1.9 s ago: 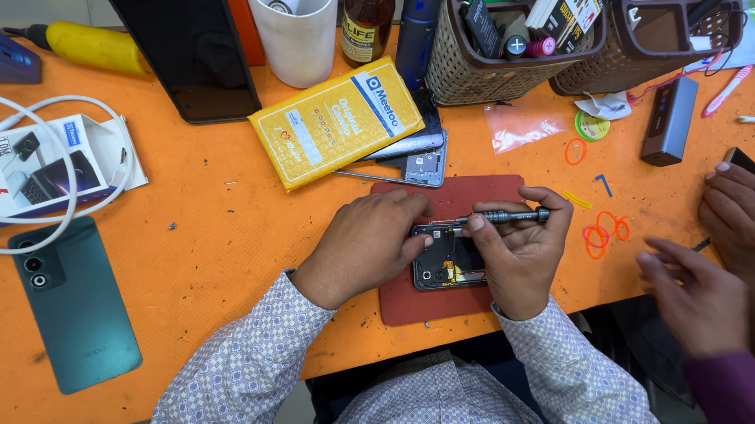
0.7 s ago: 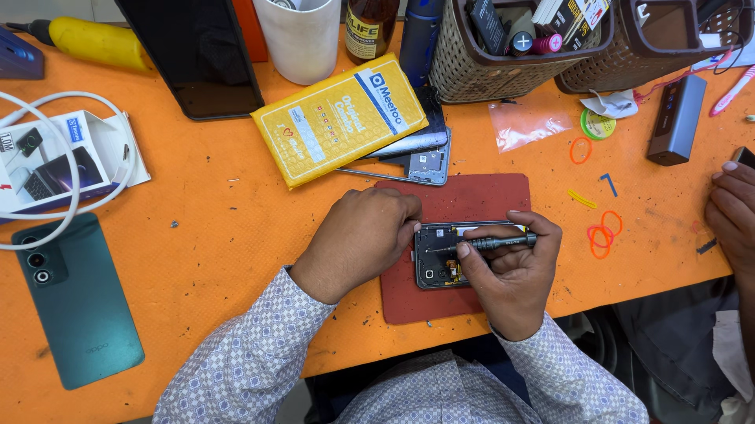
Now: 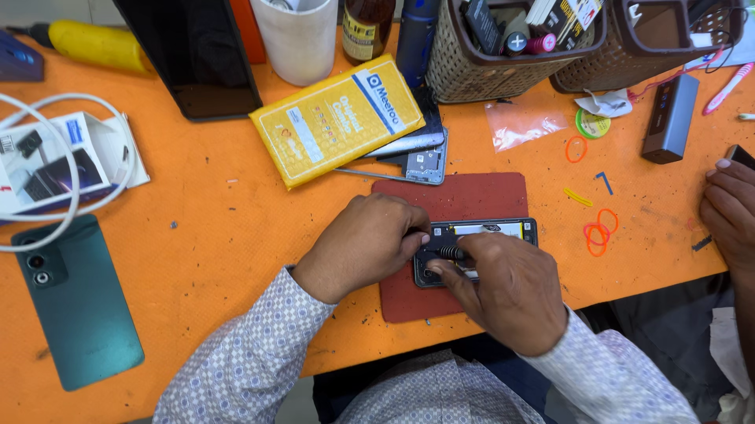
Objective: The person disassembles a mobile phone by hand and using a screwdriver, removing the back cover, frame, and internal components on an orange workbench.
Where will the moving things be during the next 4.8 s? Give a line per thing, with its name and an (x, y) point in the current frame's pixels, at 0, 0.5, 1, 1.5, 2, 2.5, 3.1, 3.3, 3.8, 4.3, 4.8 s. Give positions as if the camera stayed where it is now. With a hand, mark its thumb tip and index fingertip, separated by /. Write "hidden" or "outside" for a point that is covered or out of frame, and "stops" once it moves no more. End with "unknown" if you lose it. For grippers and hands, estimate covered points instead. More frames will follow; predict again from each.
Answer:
dark metal precision screwdriver: (454, 253) (446, 252) (492, 238) (486, 237) (475, 262) (451, 260) (447, 267) (446, 264) (464, 217) (472, 221) (485, 263)
left hand: (424, 242)/(421, 236) (424, 242)/(421, 236) (423, 243)/(421, 238) (419, 249)/(419, 234) (416, 249)/(417, 225) (411, 269)/(415, 224) (409, 271)/(412, 226) (407, 265)/(411, 224) (389, 222)/(385, 205) (391, 229)/(388, 207) (396, 223)/(392, 221)
right hand: (436, 275)/(459, 243) (445, 279)/(462, 247) (470, 244)/(515, 219) (466, 245)/(506, 219) (451, 269)/(493, 241) (429, 282)/(450, 254) (437, 298)/(448, 260) (443, 279)/(454, 253) (443, 227)/(482, 188) (453, 229)/(495, 195) (463, 260)/(503, 236)

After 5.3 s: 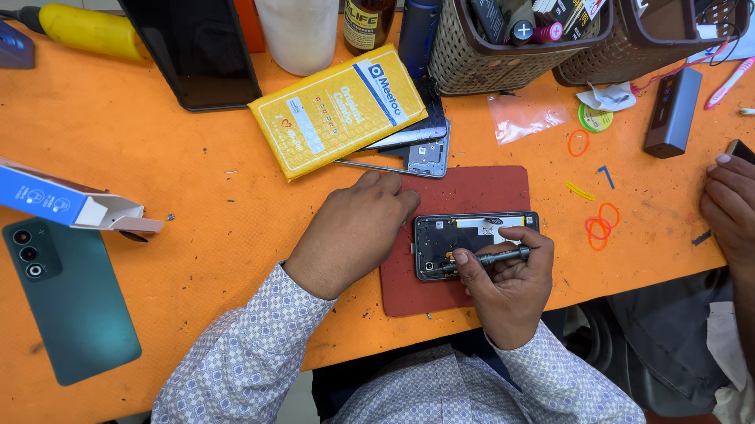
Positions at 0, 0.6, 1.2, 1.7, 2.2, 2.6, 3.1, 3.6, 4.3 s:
dark metal precision screwdriver: (486, 259) (486, 259) (485, 260) (449, 279) (448, 276) (444, 283) (552, 254) (534, 254) (513, 279)
left hand: (395, 217)/(399, 209) (399, 217)/(399, 210) (395, 219)/(395, 208) (418, 201)/(414, 193) (431, 215)/(437, 213) (434, 213)/(438, 220) (447, 221)/(454, 233) (447, 222)/(451, 237) (426, 248)/(423, 212)
right hand: (465, 254)/(504, 232) (467, 254)/(506, 232) (465, 253)/(505, 233) (424, 297)/(445, 273) (440, 302)/(451, 265) (437, 299)/(435, 278) (526, 256)/(601, 244) (501, 259)/(570, 245) (495, 286)/(538, 260)

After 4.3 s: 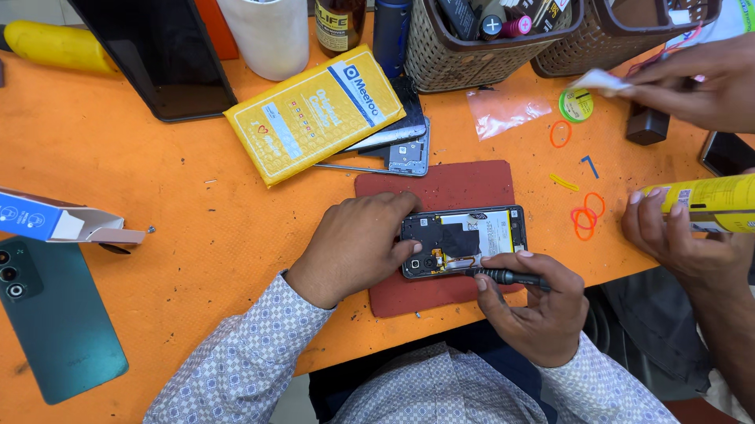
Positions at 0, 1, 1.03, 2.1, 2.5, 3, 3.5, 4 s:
dark metal precision screwdriver: (503, 276) (471, 279) (472, 278) (466, 276) (465, 219) (440, 213) (497, 246) (489, 251)
left hand: (415, 248)/(411, 213) (403, 288)/(409, 221) (403, 288)/(409, 221) (402, 289)/(408, 222) (372, 205)/(365, 189) (374, 215)/(367, 195) (402, 245)/(391, 214) (402, 271)/(395, 219)
right hand: (485, 283)/(525, 256) (462, 295)/(478, 265) (461, 295)/(479, 265) (455, 289)/(474, 261) (442, 232)/(484, 194) (419, 225)/(456, 186) (475, 248)/(517, 217) (468, 257)/(507, 224)

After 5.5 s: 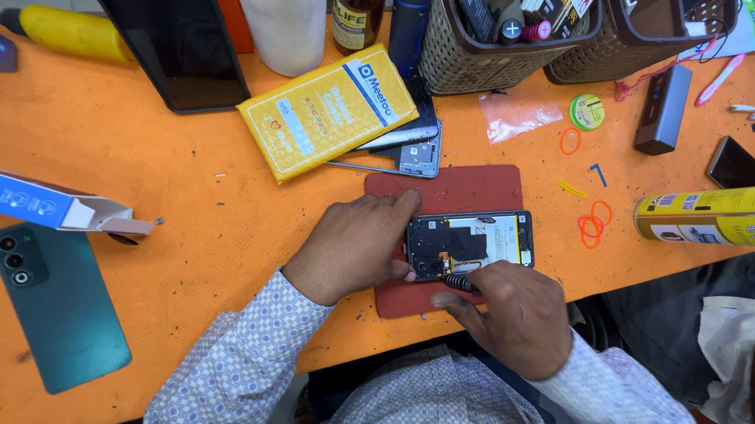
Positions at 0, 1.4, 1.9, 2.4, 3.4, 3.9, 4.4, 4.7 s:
dark metal precision screwdriver: (464, 284) (464, 197) (455, 187) (489, 267) (487, 269) (453, 269) stops
left hand: (408, 281)/(404, 219) (381, 213)/(371, 194) (383, 216)/(371, 197) (398, 263)/(394, 216) (401, 263)/(395, 217) (401, 270)/(402, 217) stops
right hand: (441, 307)/(463, 277) (440, 206)/(485, 168) (432, 195)/(477, 156) (470, 274)/(519, 247) (468, 274)/(514, 249) (430, 288)/(454, 264) (448, 293)/(466, 253) (445, 286)/(469, 256)

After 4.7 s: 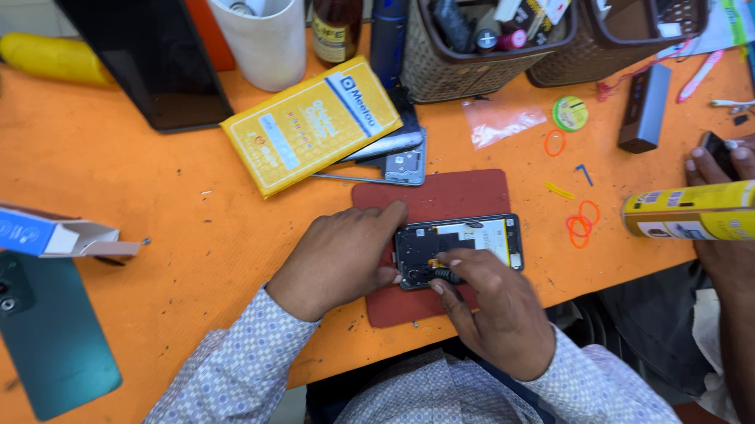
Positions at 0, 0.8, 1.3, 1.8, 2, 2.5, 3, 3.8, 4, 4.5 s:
dark metal precision screwdriver: (448, 273) (522, 246) (502, 249) (514, 230) (507, 236) (525, 241) (507, 218) (492, 209) (544, 226) (539, 223)
opened black phone with exposed battery: (458, 251) (451, 256) (440, 269) (436, 271) (434, 271) (435, 269) (437, 272) (437, 272) (446, 269) (450, 271)
left hand: (393, 280)/(390, 226) (394, 266)/(385, 238) (373, 266)/(370, 260) (359, 235)/(349, 223) (384, 233)/(371, 221) (402, 225)/(391, 212) (392, 219)/(385, 213) (409, 225)/(400, 217) (432, 258)/(440, 237) (438, 263)/(452, 238)
right hand: (438, 293)/(458, 263) (510, 244)/(514, 228) (495, 253)/(500, 228) (542, 219)/(500, 222) (533, 226)/(500, 224) (538, 236)/(516, 229) (491, 222)/(539, 188) (476, 214)/(519, 183) (530, 226)/(575, 205) (527, 222)/(566, 203)

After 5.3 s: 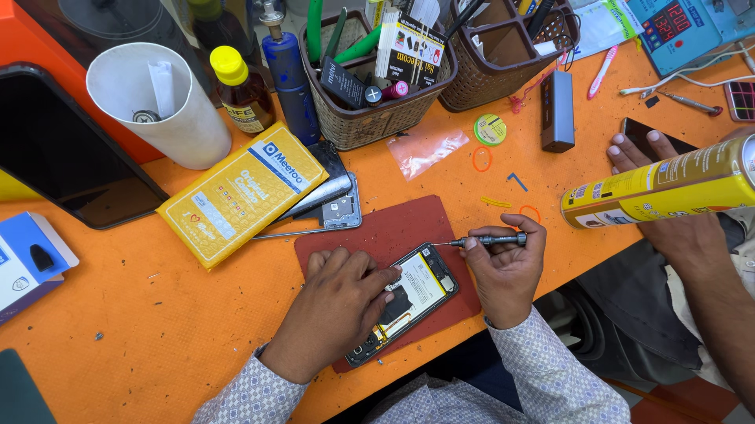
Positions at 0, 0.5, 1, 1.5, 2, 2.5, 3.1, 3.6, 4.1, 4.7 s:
dark metal precision screwdriver: (484, 240) (459, 252) (467, 247) (453, 242) (446, 244) (453, 234) (440, 242) (444, 242) (399, 227) (446, 228)
left hand: (386, 301)/(395, 274) (389, 305)/(393, 275) (389, 307)/(390, 276) (404, 342)/(390, 282) (401, 345)/(389, 283) (400, 344)/(389, 282) (398, 345)/(386, 281) (398, 345)/(386, 282) (401, 341)/(386, 282) (394, 324)/(385, 280)
right hand: (472, 242)/(505, 219) (451, 261)/(461, 241) (454, 261)/(467, 230) (443, 260)/(453, 228) (440, 261)/(441, 225) (437, 253)/(451, 220) (429, 260)/(443, 221) (443, 258)/(443, 230) (381, 240)/(404, 197) (429, 235)/(463, 200)

